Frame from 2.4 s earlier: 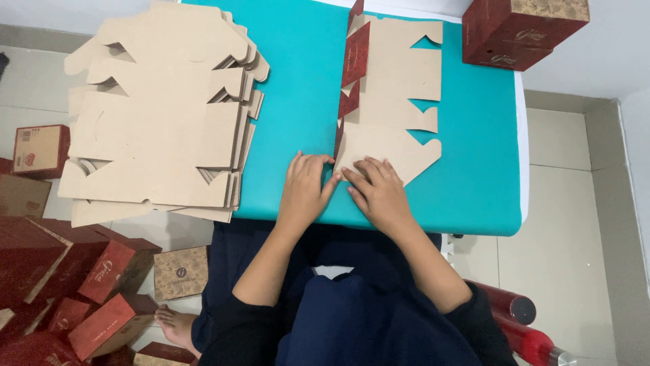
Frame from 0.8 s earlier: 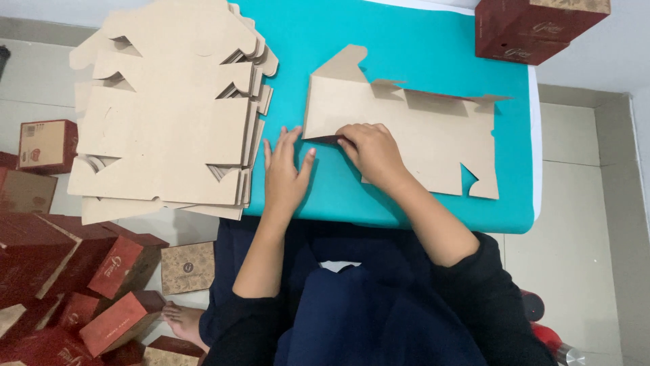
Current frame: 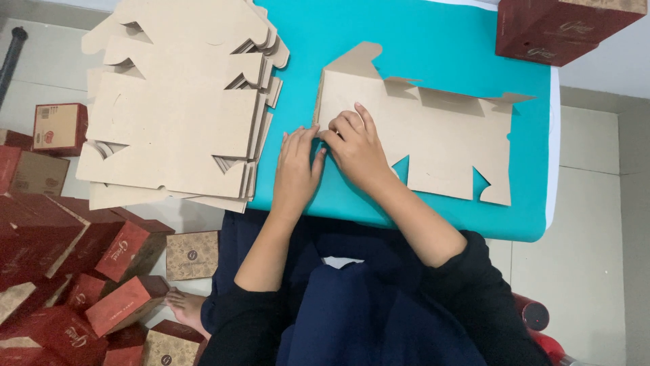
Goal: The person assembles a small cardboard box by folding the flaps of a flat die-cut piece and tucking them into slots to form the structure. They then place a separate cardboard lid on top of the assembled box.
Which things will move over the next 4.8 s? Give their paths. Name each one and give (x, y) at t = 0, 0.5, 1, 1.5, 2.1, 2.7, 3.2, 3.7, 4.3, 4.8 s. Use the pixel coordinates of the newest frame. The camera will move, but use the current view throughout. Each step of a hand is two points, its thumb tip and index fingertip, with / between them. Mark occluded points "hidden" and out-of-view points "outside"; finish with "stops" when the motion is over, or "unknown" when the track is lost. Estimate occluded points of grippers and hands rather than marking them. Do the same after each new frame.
red and tan die-cut cardboard box with lid: (414, 134) (417, 134) (416, 131) (417, 129) (418, 125) (420, 125) (417, 124) (418, 125) (397, 123) (394, 120)
left hand: (325, 150)/(318, 126) (324, 151)/(320, 128) (317, 152)/(322, 133) (316, 152)/(322, 132) (316, 152)/(322, 131) (388, 178)/(377, 143) (390, 177)/(380, 144) (388, 175)/(381, 143) (368, 174)/(357, 145) (398, 185)/(388, 150)
right hand: (328, 138)/(324, 137) (325, 152)/(319, 137) (368, 157)/(364, 145) (381, 187)/(382, 144) (399, 143)/(410, 119) (393, 141)/(405, 123) (393, 158)/(393, 144) (406, 178)/(411, 149) (446, 154)/(461, 137) (419, 163)/(422, 156)

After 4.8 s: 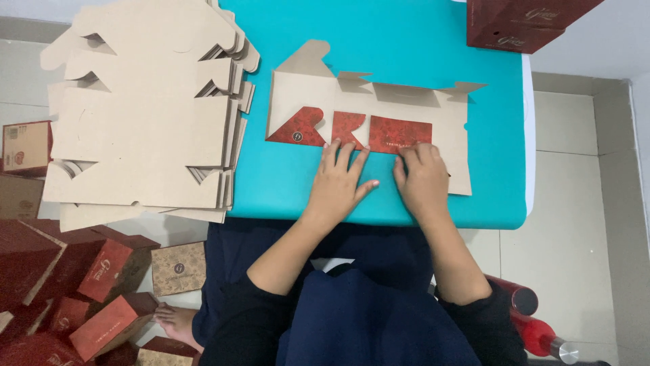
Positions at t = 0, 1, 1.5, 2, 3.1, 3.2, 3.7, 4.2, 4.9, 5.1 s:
red and tan die-cut cardboard box with lid: (370, 118) (369, 117) (371, 117) (372, 117) (358, 46) stops
left hand: (378, 183)/(366, 148) (374, 173)/(370, 148) (377, 174)/(370, 148) (378, 174)/(364, 145) (379, 83)/(375, 70) (377, 82)/(375, 72) (370, 81)/(366, 82) (379, 81)/(374, 71) (378, 83)/(373, 76) (379, 85)/(378, 77)
right hand: (398, 159)/(401, 152) (447, 194)/(447, 153) (451, 156)/(492, 123) (467, 156)/(468, 153) (415, 77)/(415, 72) (422, 74)/(420, 69) (425, 71)/(421, 67) (425, 71)/(422, 68) (407, 79)/(399, 68) (405, 79)/(397, 69)

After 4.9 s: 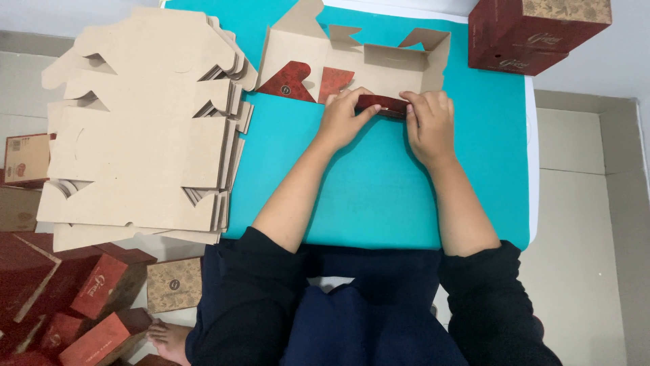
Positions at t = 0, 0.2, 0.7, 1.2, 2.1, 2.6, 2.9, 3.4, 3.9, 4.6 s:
red and tan die-cut cardboard box with lid: (362, 71) (360, 71) (360, 67) (366, 64) (368, 64) (372, 63) (376, 64) (379, 67) (379, 67) (374, 107)
left hand: (380, 108)/(375, 100) (381, 109)/(379, 102) (338, 86)/(321, 59) (351, 81)/(348, 80) (364, 87)/(363, 82) (378, 96)/(378, 95) (382, 99)/(380, 98) (386, 104)/(384, 104) (391, 102)/(386, 104) (330, 82)/(332, 96)
right hand: (409, 105)/(401, 94) (407, 105)/(399, 95) (414, 104)/(404, 100) (419, 100)/(412, 91) (420, 101)/(415, 97) (409, 103)/(404, 100) (404, 107)/(399, 102) (402, 108)/(396, 106) (400, 110)/(400, 105) (418, 112)/(396, 95)

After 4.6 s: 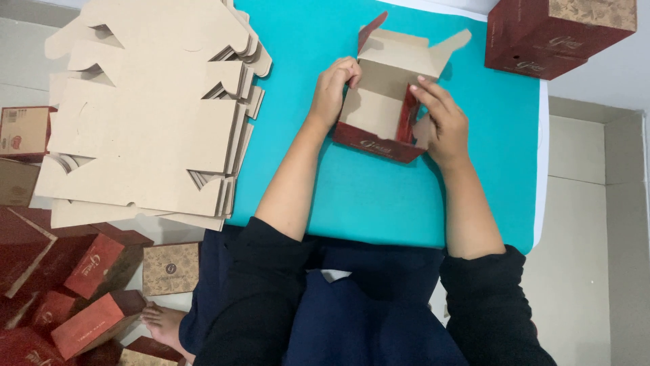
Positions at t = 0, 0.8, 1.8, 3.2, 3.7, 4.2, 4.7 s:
red and tan die-cut cardboard box with lid: (390, 100) (399, 87) (410, 64) (412, 69) (410, 68) (409, 67) (397, 78)
left hand: (348, 71)/(348, 86) (332, 52)/(339, 55) (389, 103)/(383, 94) (393, 104)/(384, 96) (385, 84)/(377, 83) (391, 98)/(391, 95) (349, 51)/(353, 47)
right hand: (435, 108)/(414, 88) (437, 103)/(432, 80) (422, 102)/(421, 93) (415, 109)/(403, 91) (418, 106)/(408, 88) (415, 108)/(403, 91) (420, 106)/(419, 114)

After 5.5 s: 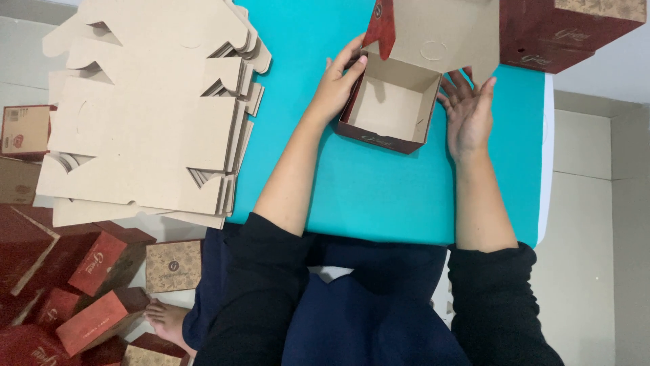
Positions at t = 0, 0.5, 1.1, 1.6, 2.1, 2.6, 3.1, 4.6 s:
red and tan die-cut cardboard box with lid: (402, 85) (415, 93) (414, 89) (414, 92) (414, 86) (405, 82) stops
left hand: (364, 59)/(367, 35) (395, 87)/(372, 33) (380, 72)/(380, 35) (376, 72)/(379, 36) (374, 67)/(377, 29) (359, 66)/(372, 29) (383, 87)/(384, 42) (370, 85)/(380, 43)
right hand: (496, 83)/(465, 67) (476, 98)/(448, 78) (466, 99)/(456, 69) (462, 105)/(454, 80) (466, 94)/(483, 57) (447, 99)/(452, 63) (458, 104)/(449, 71) (440, 107)/(438, 77)

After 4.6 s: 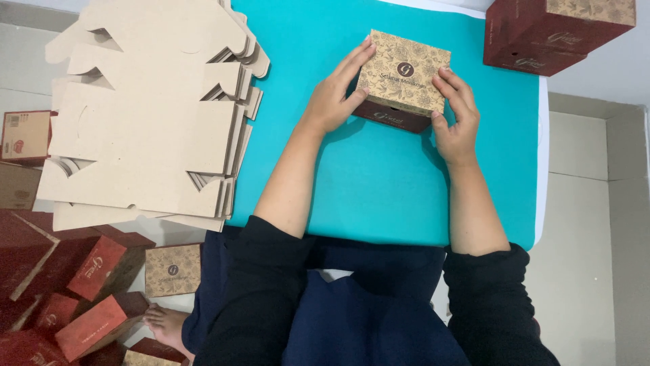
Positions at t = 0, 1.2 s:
left hand: (366, 88)/(376, 47) (361, 84)/(362, 65)
right hand: (435, 109)/(433, 79) (410, 113)/(450, 62)

